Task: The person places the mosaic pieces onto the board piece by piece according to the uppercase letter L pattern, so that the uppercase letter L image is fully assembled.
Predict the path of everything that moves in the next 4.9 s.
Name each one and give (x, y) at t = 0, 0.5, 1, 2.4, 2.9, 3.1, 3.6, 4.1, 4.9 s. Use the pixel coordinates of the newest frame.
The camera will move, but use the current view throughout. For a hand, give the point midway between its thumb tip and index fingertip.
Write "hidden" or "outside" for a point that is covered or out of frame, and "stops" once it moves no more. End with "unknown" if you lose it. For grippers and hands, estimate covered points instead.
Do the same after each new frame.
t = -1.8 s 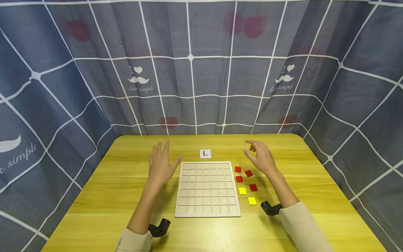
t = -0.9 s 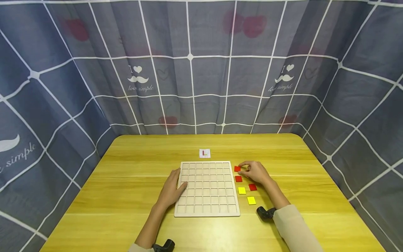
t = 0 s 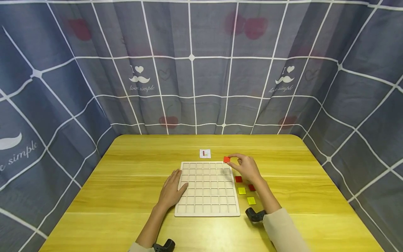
red square tile: (227, 160) (200, 166) (199, 171) stops
red square tile: (239, 179) (239, 179) (239, 179) (238, 179) (239, 179) (236, 174) (209, 170) (199, 178) (199, 178)
right hand: (226, 161) (199, 168) (198, 172) (238, 179) (239, 180) (236, 176) (209, 172) (198, 179) (208, 174)

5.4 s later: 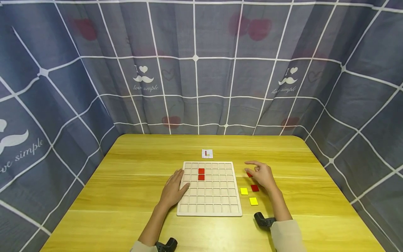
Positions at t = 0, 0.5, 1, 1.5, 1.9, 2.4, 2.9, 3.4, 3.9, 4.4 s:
red square tile: (249, 174) (250, 174) (250, 173) (234, 170) (211, 175) (201, 184) stops
right hand: (244, 168) (251, 174) (251, 175) (234, 172) (211, 177) (200, 185) (200, 186) (216, 180) (250, 180) (255, 190)

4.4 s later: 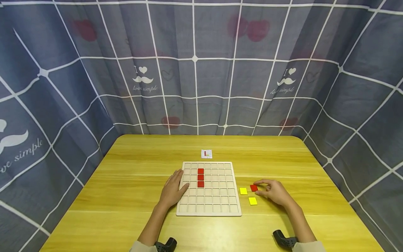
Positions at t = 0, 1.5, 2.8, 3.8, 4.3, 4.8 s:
red square tile: (254, 188) (210, 188) (200, 191) stops
right hand: (254, 190) (208, 191) (207, 191) (243, 193) stops

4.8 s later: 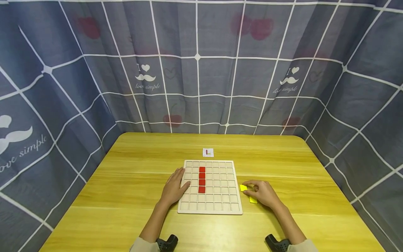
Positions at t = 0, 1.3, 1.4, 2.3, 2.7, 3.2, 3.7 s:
yellow square tile: (244, 188) (210, 189) stops
yellow square tile: (253, 200) (253, 200) (253, 200) (253, 200) (253, 198) (237, 186) hidden
right hand: (242, 190) (207, 192) (207, 192) (248, 194) (252, 201) (235, 190) unknown

